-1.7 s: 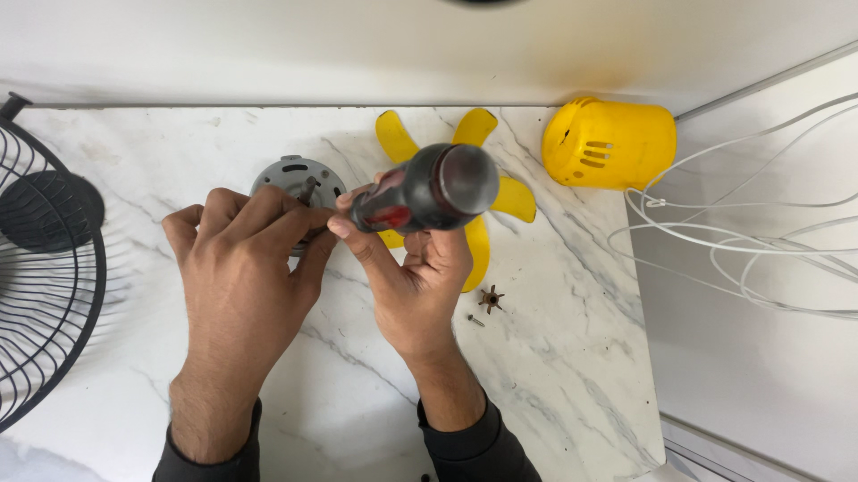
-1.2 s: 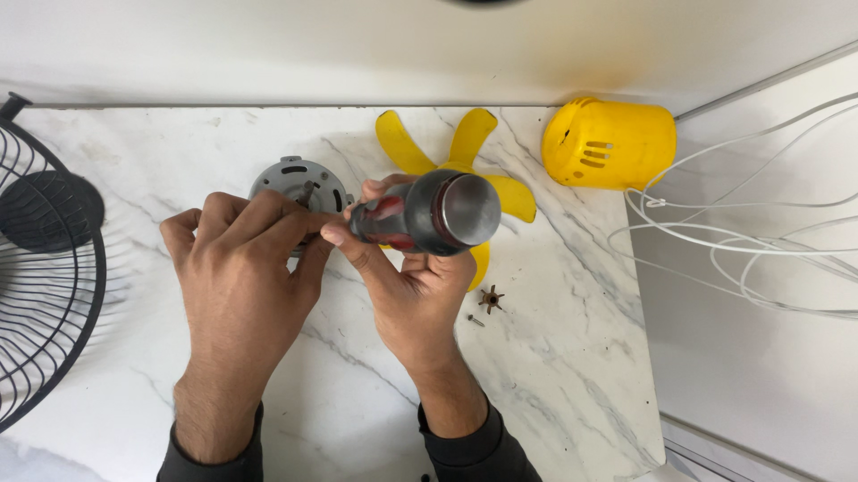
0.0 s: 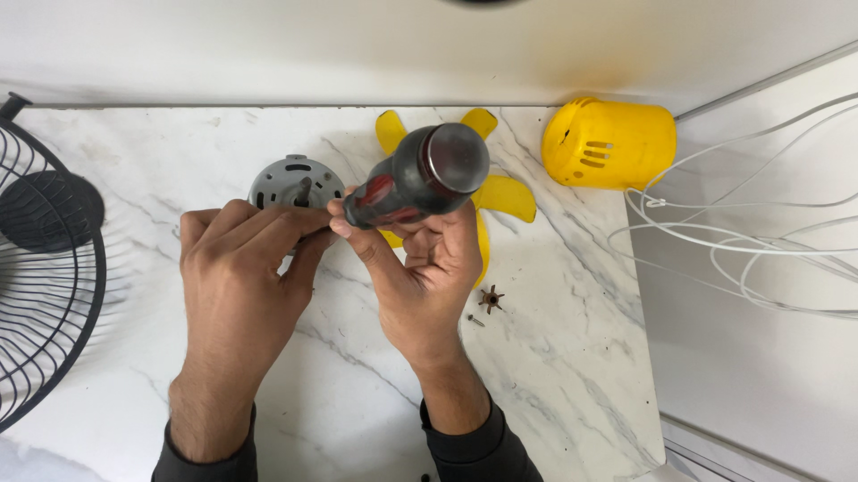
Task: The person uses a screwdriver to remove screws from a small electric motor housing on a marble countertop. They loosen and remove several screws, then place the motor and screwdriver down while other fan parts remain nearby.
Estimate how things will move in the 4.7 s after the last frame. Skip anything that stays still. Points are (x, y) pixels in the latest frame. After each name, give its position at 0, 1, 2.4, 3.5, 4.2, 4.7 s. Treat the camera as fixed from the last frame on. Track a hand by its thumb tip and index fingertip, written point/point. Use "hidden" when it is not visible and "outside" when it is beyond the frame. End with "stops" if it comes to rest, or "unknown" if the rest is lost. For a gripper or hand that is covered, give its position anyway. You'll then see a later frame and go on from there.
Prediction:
red and black screwdriver: (391, 191) (392, 182) (353, 138) (351, 169) (357, 174) (364, 172)
gray electric fan motor: (298, 198) (293, 201) (281, 199) (276, 200) (272, 196) (269, 196)
left hand: (328, 231)/(321, 222) (328, 240)/(326, 226) (289, 237)/(291, 233) (294, 241)/(294, 220) (277, 237)/(273, 215) (263, 236)/(261, 213)
right hand: (343, 224)/(390, 200) (349, 232)/(386, 194) (346, 187)/(359, 170) (320, 200)/(358, 173) (316, 202)/(367, 176) (333, 205)/(370, 180)

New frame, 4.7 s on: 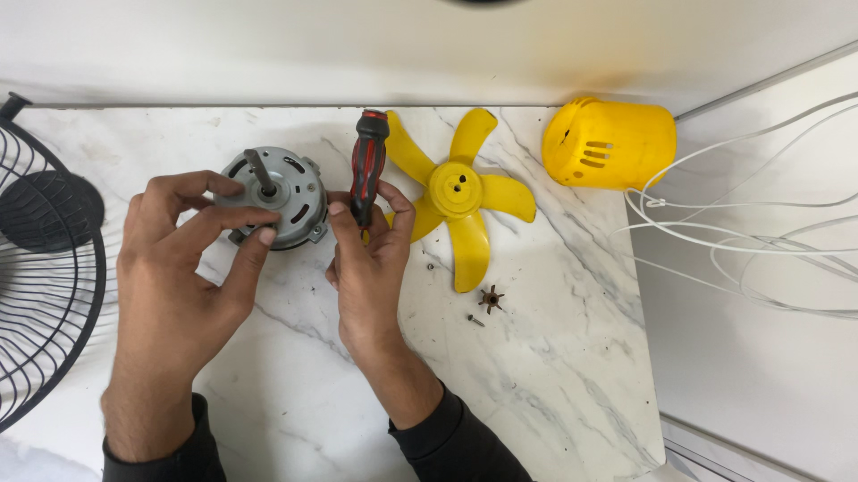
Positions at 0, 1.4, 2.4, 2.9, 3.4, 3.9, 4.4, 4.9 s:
red and black screwdriver: (366, 174) (369, 181) (347, 176) (372, 178) (333, 186) (294, 190) (282, 186) (250, 191)
left hand: (266, 237)/(264, 215) (300, 254)/(287, 220) (300, 248)/(282, 220) (302, 252)/(284, 223) (301, 248)/(284, 223) (287, 249)/(290, 232) (286, 248)/(286, 228) (283, 246)/(278, 227)
right hand: (336, 207)/(372, 182) (319, 227)/(350, 201) (292, 228)/(316, 179) (304, 227)/(330, 171) (281, 234)/(301, 182) (256, 250)/(276, 216) (256, 252)/(310, 211) (250, 256)/(283, 224)

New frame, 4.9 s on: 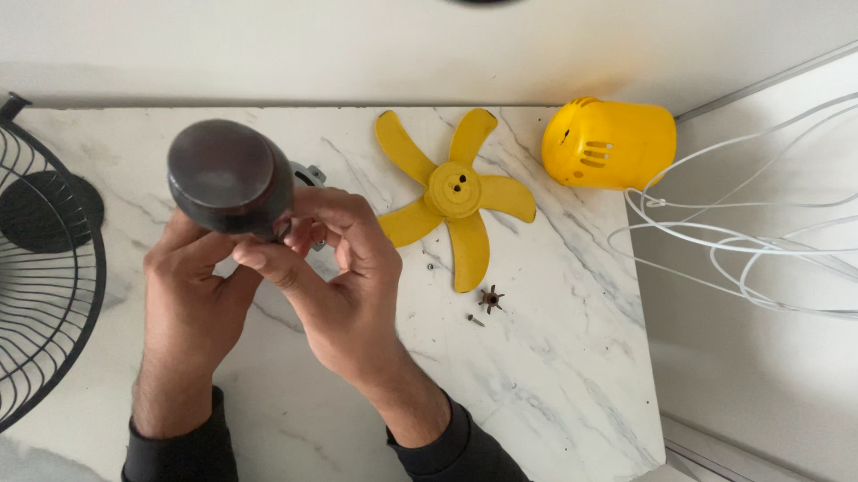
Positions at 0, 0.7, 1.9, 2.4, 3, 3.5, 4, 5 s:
red and black screwdriver: (244, 191) (204, 225) (180, 204) (288, 178) (233, 181) (227, 175) (256, 196) (325, 138)
left hand: (280, 246)/(275, 227) (277, 243)/(242, 191) (283, 249)/(282, 223) (288, 249)/(283, 224) (281, 255)/(288, 224) (282, 253)/(281, 222) (283, 250)/(285, 220) (277, 248)/(282, 229)
right hand: (245, 256)/(278, 224) (233, 277)/(283, 231) (261, 252)/(274, 207) (265, 244)/(297, 216) (259, 249)/(287, 220) (263, 249)/(275, 201) (268, 257)/(294, 223) (310, 197)/(334, 164)

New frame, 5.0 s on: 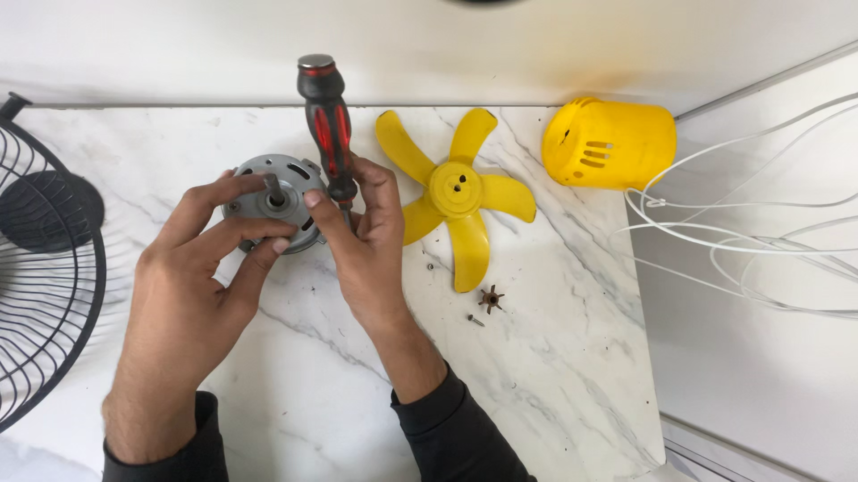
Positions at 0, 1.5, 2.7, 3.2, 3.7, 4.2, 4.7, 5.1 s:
red and black screwdriver: (330, 137) (325, 149) (351, 152) (378, 152) (418, 152) (399, 194) (389, 194) (377, 205)
left hand: (281, 246)/(287, 227) (238, 227)/(237, 207) (228, 212)/(237, 210) (226, 226)/(241, 210) (258, 240)/(254, 217) (257, 249)/(258, 221) (261, 252)/(258, 221) (260, 254)/(249, 223)
right hand: (314, 195)/(338, 163) (295, 209)/(332, 178) (296, 213)/(360, 164) (356, 187)/(386, 164) (394, 199)/(398, 167) (353, 217)/(387, 174) (340, 222)/(375, 178) (319, 233)/(360, 189)

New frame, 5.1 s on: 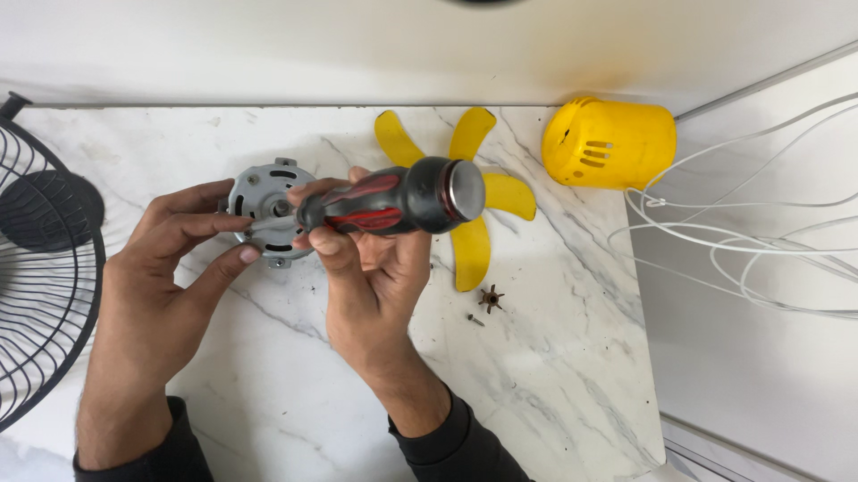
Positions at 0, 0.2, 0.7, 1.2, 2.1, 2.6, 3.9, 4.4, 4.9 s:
red and black screwdriver: (374, 204) (372, 189) (362, 184) (327, 184) (236, 147) (252, 158) (258, 118) (258, 138) (245, 127)
right hand: (316, 232)/(357, 187) (320, 223)/(360, 176) (308, 224)/(349, 179) (266, 230)/(310, 187) (246, 229)/(301, 169) (231, 242)/(287, 212) (261, 213)/(284, 165) (248, 221)/(266, 186) (242, 225)/(272, 172)

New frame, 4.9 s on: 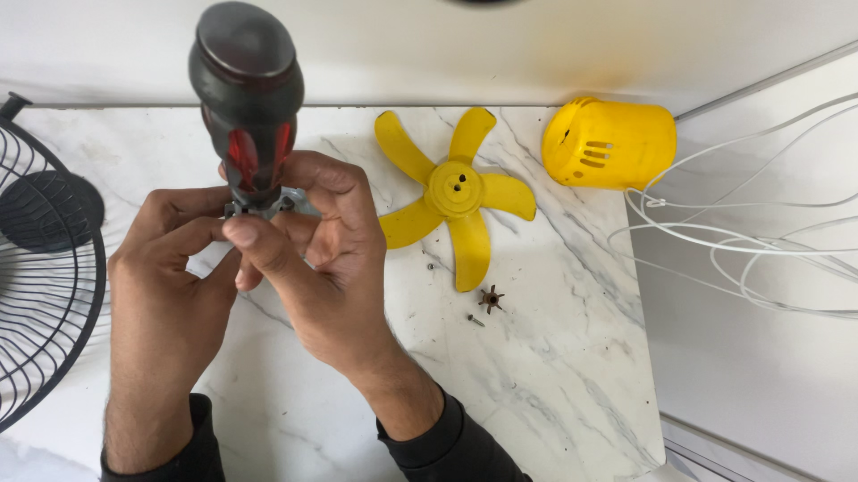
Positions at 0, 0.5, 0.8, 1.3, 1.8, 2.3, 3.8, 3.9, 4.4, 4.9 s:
red and black screwdriver: (251, 129) (242, 127) (279, 133) (285, 187) (427, 115) (331, 143) (362, 144) (362, 141) (339, 171) (323, 197)
left hand: (253, 247)/(252, 224) (258, 241)/(249, 230) (255, 251)/(258, 220) (265, 250)/(258, 230) (268, 247)/(256, 225) (268, 245)/(264, 224) (264, 239)/(266, 213) (263, 236)/(265, 213) (291, 270)/(274, 248) (291, 261)/(270, 240)
right hand: (247, 225)/(276, 173) (258, 217)/(264, 171) (245, 223)/(295, 181) (239, 245)/(269, 203) (361, 199)/(384, 147) (324, 196)/(341, 175) (343, 196)/(364, 168) (344, 202)/(380, 171) (314, 243)/(343, 209) (284, 247)/(315, 223)

